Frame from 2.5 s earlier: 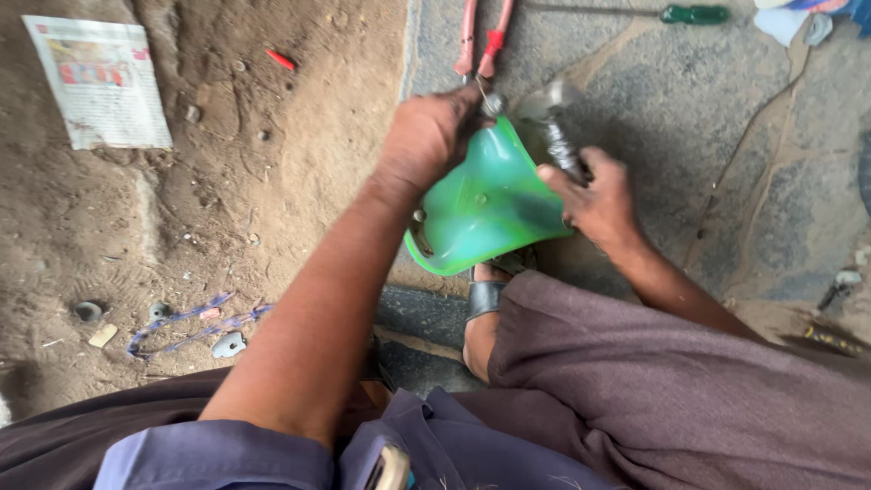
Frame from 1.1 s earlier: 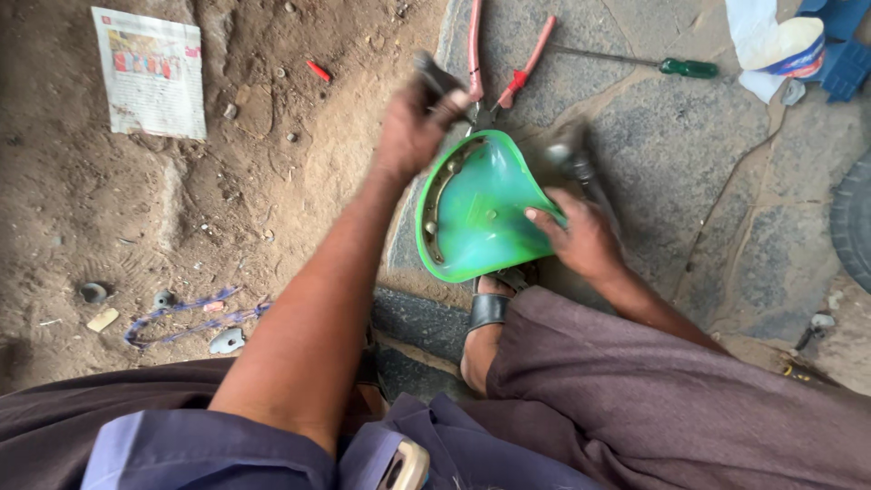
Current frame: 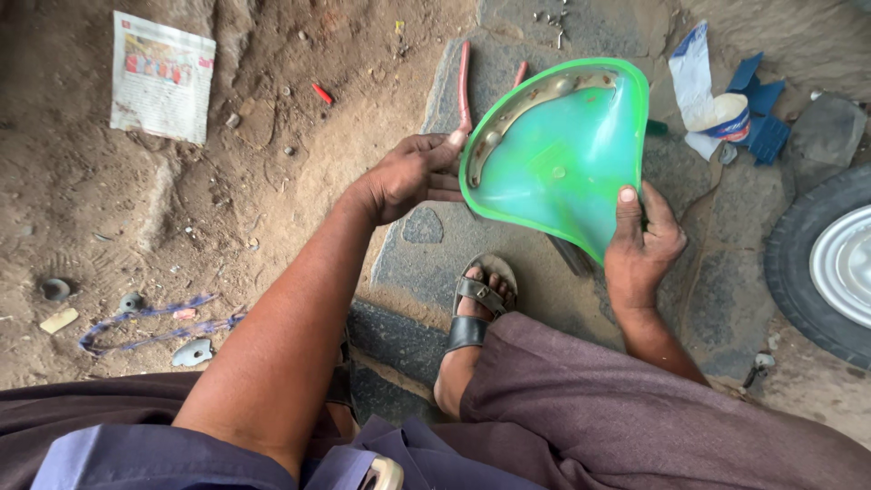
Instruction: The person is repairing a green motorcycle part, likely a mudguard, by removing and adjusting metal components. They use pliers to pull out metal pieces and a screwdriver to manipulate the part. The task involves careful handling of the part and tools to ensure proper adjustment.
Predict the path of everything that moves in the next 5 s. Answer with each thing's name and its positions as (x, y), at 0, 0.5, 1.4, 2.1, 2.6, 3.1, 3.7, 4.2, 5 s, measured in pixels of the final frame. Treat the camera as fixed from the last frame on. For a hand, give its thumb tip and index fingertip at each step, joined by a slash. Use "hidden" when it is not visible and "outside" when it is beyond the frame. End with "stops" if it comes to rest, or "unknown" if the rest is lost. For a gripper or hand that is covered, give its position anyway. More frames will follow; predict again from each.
green plastic seat-shaped part: (558, 157) outside outside (327, 39) (291, 39) (278, 24) outside (94, 15) (296, 9)
red-handled pliers: (476, 93) (476, 93) (827, 25) (299, 200) (2, 269) (184, 191) (108, 120) (305, 86) (194, 210)
left hand: (457, 133)/(475, 156) outside outside (159, 57)/outside (124, 53)/outside (102, 45)/outside (53, 32)/outside (12, 24)/outside (113, 63)/outside
right hand: (624, 190)/(627, 181) (494, 145)/(496, 114) outside (400, 302)/(383, 126) (269, 380)/(212, 203) (350, 302)/(308, 148) (407, 289)/(298, 46) (478, 195)/(392, 84) (395, 283)/(317, 142)

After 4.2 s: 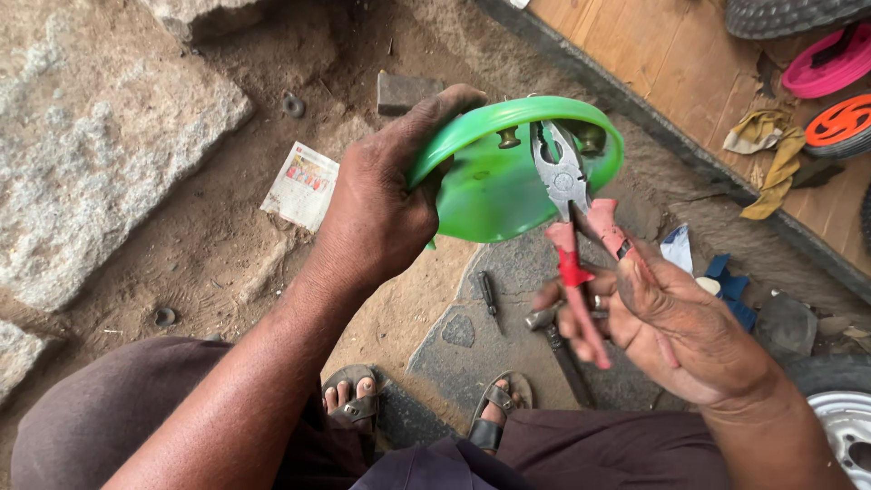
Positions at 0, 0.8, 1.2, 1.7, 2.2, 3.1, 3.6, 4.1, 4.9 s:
green plastic seat-shaped part: (514, 170) (569, 186) (558, 172) (548, 179) (527, 180) (507, 183) (493, 187) (504, 182) (510, 189)
red-handled pliers: (576, 211) (532, 241) (513, 242) (511, 240) (544, 214) (531, 228) (524, 223) (513, 222) (512, 215)
left hand: (465, 162)/(480, 95) (471, 182)/(484, 129) (457, 180)/(478, 114) (453, 190)/(472, 133) (438, 175)/(455, 133) (457, 219)/(478, 126) (447, 200)/(457, 143) (461, 189)/(462, 128) (454, 172)/(448, 133)
right hand: (638, 267)/(568, 222) (612, 288)/(537, 236) (565, 280)/(495, 251) (576, 274)/(501, 259) (562, 274)/(539, 220) (550, 279)/(529, 236) (587, 251)/(516, 246) (567, 259)/(542, 247) (566, 262)/(498, 231)

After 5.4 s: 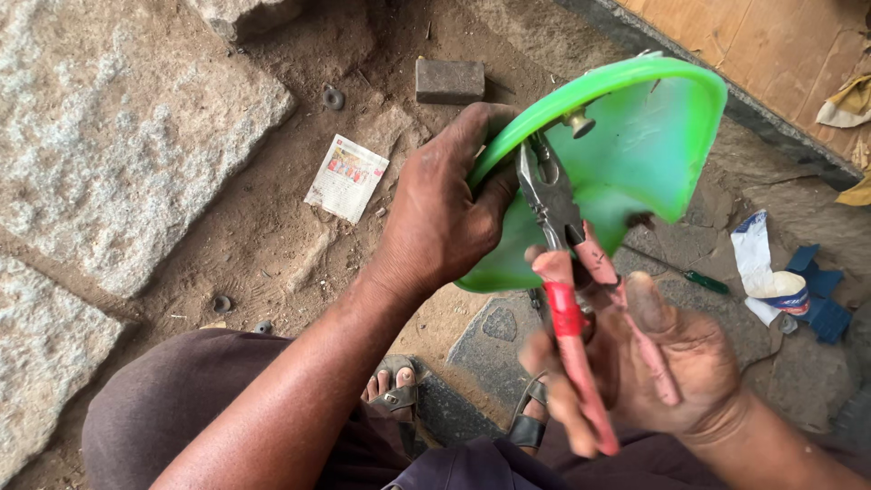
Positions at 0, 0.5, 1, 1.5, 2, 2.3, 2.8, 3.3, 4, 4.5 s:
green plastic seat-shaped part: (599, 163) (570, 183) (579, 185) (601, 188) (569, 173) (549, 167) (582, 174) (566, 173) (562, 180) (563, 194)
red-handled pliers: (566, 245) (569, 236) (579, 240) (591, 232) (577, 208) (581, 212) (567, 238) (567, 231) (570, 220) (560, 214)
left hand: (519, 170)/(521, 123) (508, 173)/(511, 118) (520, 182)/(517, 139) (523, 204)/(518, 107) (509, 174)/(499, 132) (499, 162)/(479, 112) (517, 164)/(497, 124) (512, 172)/(505, 137) (507, 175)/(511, 124) (503, 182)/(509, 122)
right hand: (647, 276)/(534, 259) (618, 291)/(570, 249) (634, 296)/(592, 226) (590, 253)/(566, 230) (571, 232)/(574, 209) (546, 223)/(541, 194) (610, 295)/(571, 224) (603, 280)/(559, 244) (588, 276)/(579, 209) (556, 276)/(576, 186)

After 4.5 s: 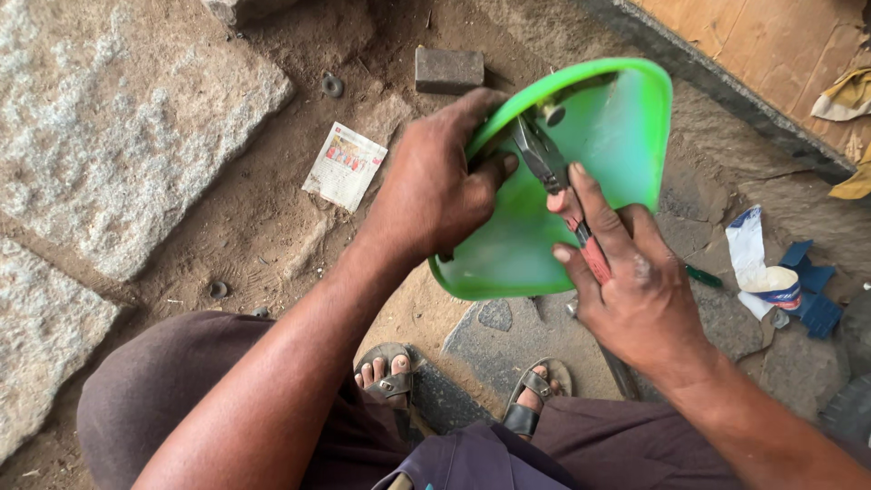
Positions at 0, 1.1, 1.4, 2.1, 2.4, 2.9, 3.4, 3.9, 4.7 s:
green plastic seat-shaped part: (565, 177) (523, 190) (544, 175) (544, 193) (531, 183) (526, 184) (523, 191) (510, 181) (499, 185)
red-handled pliers: (561, 197) (559, 227) (557, 225) (560, 205) (535, 218) (547, 204) (541, 204) (537, 191) (512, 183)
left hand: (505, 164)/(512, 104) (472, 175)/(499, 121) (490, 155)/(500, 109) (501, 172)/(503, 117) (485, 151)/(494, 97) (483, 151)/(488, 96) (481, 157)/(487, 106) (472, 149)/(469, 93) (469, 139)/(465, 95)
right hand: (555, 260)/(577, 168) (625, 256)/(539, 242) (588, 282)/(550, 225) (549, 260)/(568, 181) (528, 268)/(546, 190) (541, 259)/(553, 182) (519, 254)/(548, 174) (529, 247)/(546, 173) (511, 225)/(525, 153)

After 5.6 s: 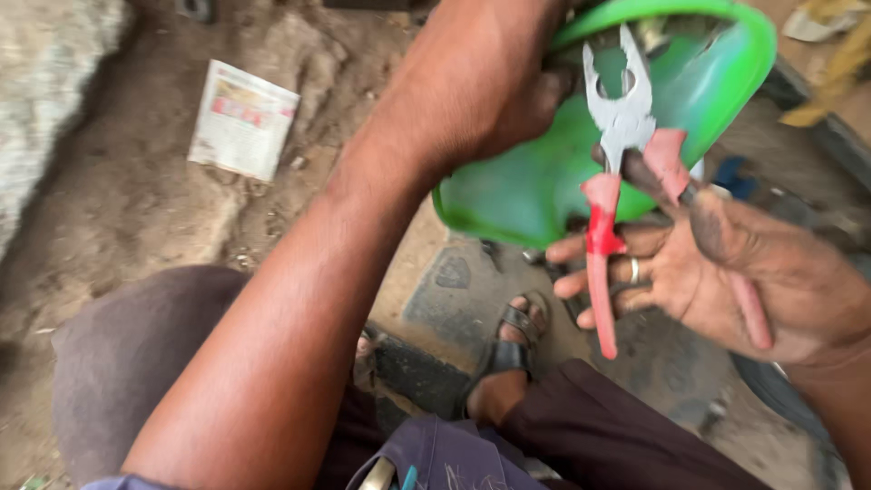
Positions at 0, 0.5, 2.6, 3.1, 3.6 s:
green plastic seat-shaped part: (606, 122) (557, 126) (543, 113) (509, 136) (481, 154)
red-handled pliers: (630, 161) (601, 156) (600, 173) (572, 145) (554, 144)
left hand: (562, 80)/(589, 17) (517, 86)/(541, 45) (494, 88)/(491, 54) unknown
right hand: (700, 203)/(597, 169) (664, 190)/(585, 186) (664, 172)/(556, 189) (590, 225)/(581, 132) (567, 214)/(576, 116)

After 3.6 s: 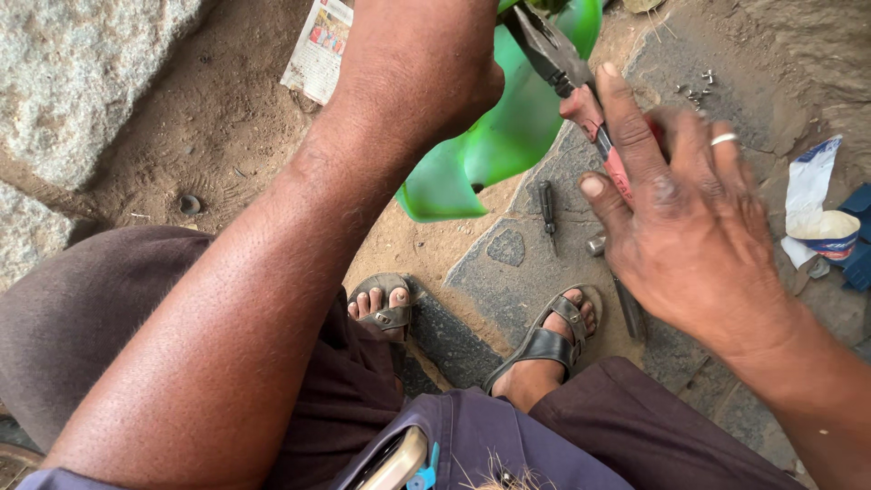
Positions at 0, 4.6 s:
right hand: (586, 192)/(610, 74) (684, 161)/(582, 206)

